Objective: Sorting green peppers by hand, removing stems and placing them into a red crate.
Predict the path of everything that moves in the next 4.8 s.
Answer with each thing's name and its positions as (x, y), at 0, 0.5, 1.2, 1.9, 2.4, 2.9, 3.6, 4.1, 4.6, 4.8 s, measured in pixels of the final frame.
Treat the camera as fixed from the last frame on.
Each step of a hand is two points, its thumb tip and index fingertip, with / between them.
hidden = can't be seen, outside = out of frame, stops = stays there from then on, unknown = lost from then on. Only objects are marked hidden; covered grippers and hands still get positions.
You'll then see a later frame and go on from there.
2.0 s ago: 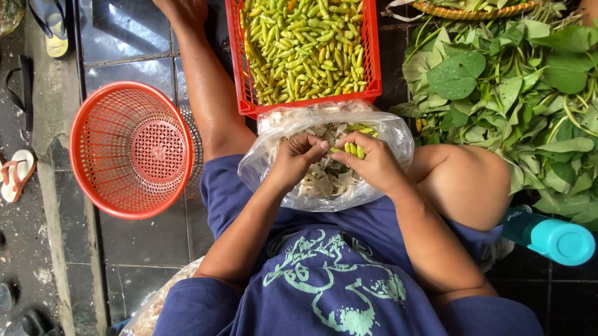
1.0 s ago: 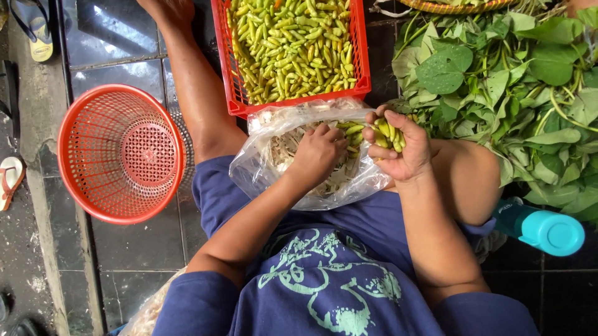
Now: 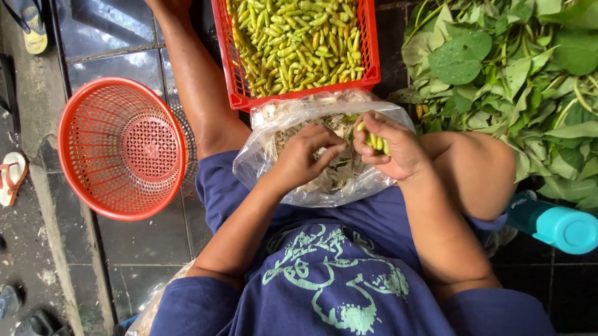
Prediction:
round red plastic colander: (123, 148) (123, 148) (123, 148) (123, 148) (123, 148) (123, 148) (123, 148) (116, 173) outside outside
handful of small green peppers: (376, 141) (401, 114) (399, 119) (362, 131) (358, 138) (374, 132) (362, 137) (366, 144) (373, 137) (368, 132)
left hand: (342, 149)/(343, 147) (336, 154)/(334, 152) (336, 136)/(336, 131) (338, 149)/(332, 141) (334, 151)/(331, 152) (342, 143)/(336, 131) (352, 155)/(345, 150) outside outside outside
right hand: (370, 115)/(362, 124) (401, 87)/(390, 92) (400, 91)/(391, 95) (341, 136)/(344, 127) (341, 133)/(340, 131) (367, 112)/(361, 121) (357, 118)/(353, 123) (369, 118)/(359, 132) (369, 106)/(365, 119) (364, 104)/(363, 119)

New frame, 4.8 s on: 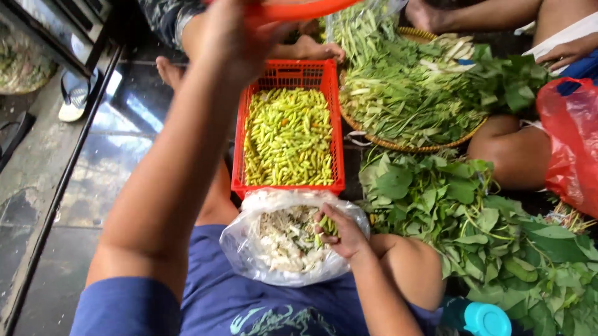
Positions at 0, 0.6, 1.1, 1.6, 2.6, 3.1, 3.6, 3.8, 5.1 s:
handful of small green peppers: (326, 226) (337, 223) (351, 216) (347, 214) (333, 222) (333, 226) (322, 217) (323, 217) (329, 218)
left hand: outside (411, 49)/(409, 49) (368, 171)/(368, 180) (309, 229)/(306, 230) (314, 227)/(311, 225) (308, 239)/(304, 233) (300, 211)/(300, 215) (299, 214)/(300, 218) (303, 219)/(302, 212)
right hand: (325, 205)/(323, 215) (334, 202)/(336, 211) (354, 194)/(353, 202) (349, 193)/(348, 200) (331, 200)/(326, 210) (328, 207)/(330, 213) (304, 221)/(306, 209) (305, 219)/(304, 211) (331, 198)/(322, 204)

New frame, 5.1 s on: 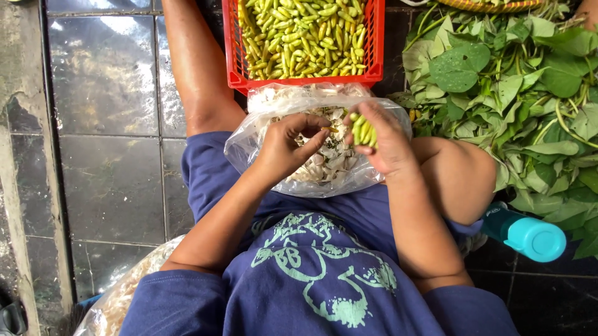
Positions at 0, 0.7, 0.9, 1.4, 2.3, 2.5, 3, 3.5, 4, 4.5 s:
handful of small green peppers: (363, 131) (334, 55) hidden hidden hidden hidden hidden hidden hidden hidden
handful of small green peppers: hidden hidden hidden hidden (355, 113) (356, 117) (397, 100) (414, 104) (357, 124) (393, 121)
left hand: (329, 136)/(327, 126) (303, 143)/(306, 124) (303, 148)/(303, 148) (343, 116)/(351, 108) (341, 120)/(336, 116) (343, 125)/(341, 122) (356, 145)/(357, 134) (360, 111)/(359, 112) (346, 133)/(346, 130) (329, 166)/(334, 152)
right hand: (367, 104)/(354, 111) (338, 29)/(326, 33) outside (367, 114)/(363, 106) (362, 117)/(362, 106) (351, 121)/(350, 112) (411, 90)/(397, 94) (399, 99)/(398, 95) (356, 120)/(355, 121) (393, 96)/(385, 106)

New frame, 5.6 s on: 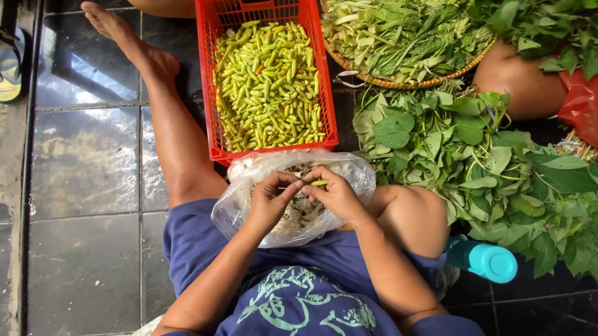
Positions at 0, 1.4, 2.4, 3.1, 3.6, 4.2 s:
handful of small green peppers: (319, 183) (335, 176) (359, 172) (323, 180) (361, 177) (338, 179)
left hand: (301, 185)/(297, 183) (315, 185)/(309, 162) (324, 181)/(325, 175) (302, 178)/(303, 182) (318, 196)/(312, 184) (323, 189)/(320, 183)
right hand: (302, 189)/(304, 179) (320, 174)/(317, 166) (364, 151)/(354, 156) (308, 181)/(310, 179) (357, 160)/(353, 157) (318, 181)/(321, 175)

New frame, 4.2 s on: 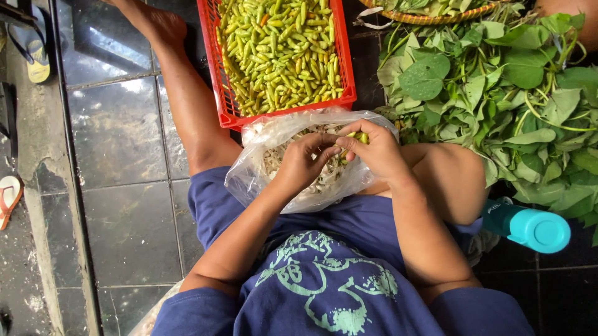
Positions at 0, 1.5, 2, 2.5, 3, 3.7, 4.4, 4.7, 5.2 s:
handful of small green peppers: (359, 138) (354, 136) (348, 150) (343, 150) (374, 141) (368, 143) (364, 145) (376, 135) (366, 137)
left hand: (341, 150)/(338, 143) (332, 139)/(326, 142) (324, 143)/(320, 153) (327, 142)/(323, 148) (326, 155)/(320, 160) (334, 146)/(331, 139) (338, 159)/(336, 159) (345, 164)/(343, 147) (329, 153)/(330, 151)
right hand: (336, 142)/(339, 134) (342, 134)/(344, 128) (333, 161)/(331, 148) (326, 155)/(331, 144) (370, 118)/(365, 124) (355, 126)/(351, 118) (362, 118)/(356, 132) (377, 107)/(369, 118) (349, 130)/(350, 124)

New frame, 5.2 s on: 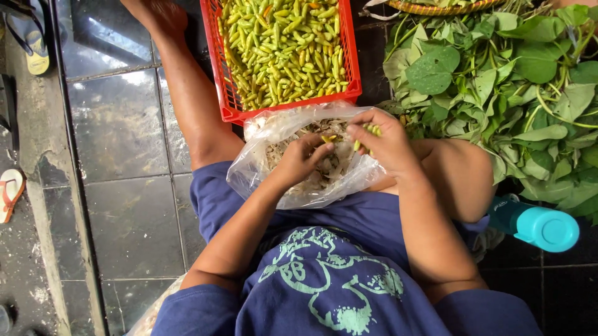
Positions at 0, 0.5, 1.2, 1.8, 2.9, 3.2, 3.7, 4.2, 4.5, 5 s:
handful of small green peppers: (368, 133) (347, 143) (347, 144) (348, 154) (341, 155) (331, 153) (311, 62) hidden hidden hidden
clear plastic bag of stems and peels: (308, 159) (308, 159) (308, 159) (308, 159) (308, 159) (308, 159) (308, 159) (321, 161) (326, 167) (321, 169)
left hand: (330, 149)/(331, 147) (321, 150)/(329, 156) (325, 150)/(325, 146) (320, 149)/(324, 144) (306, 151)/(306, 144) (314, 150)/(312, 156) (325, 184)/(324, 143) (318, 182)/(314, 141) (306, 185)/(296, 165) (298, 184)/(295, 177)
right hand: (350, 126)/(352, 120) (327, 140)/(328, 134) (333, 138)/(334, 137) (340, 133)/(339, 134) (334, 135)/(337, 137) (325, 141)/(325, 138) (296, 12)/(312, 10) (319, 175)/(314, 139) (350, 178)/(345, 145) (346, 185)/(340, 167)

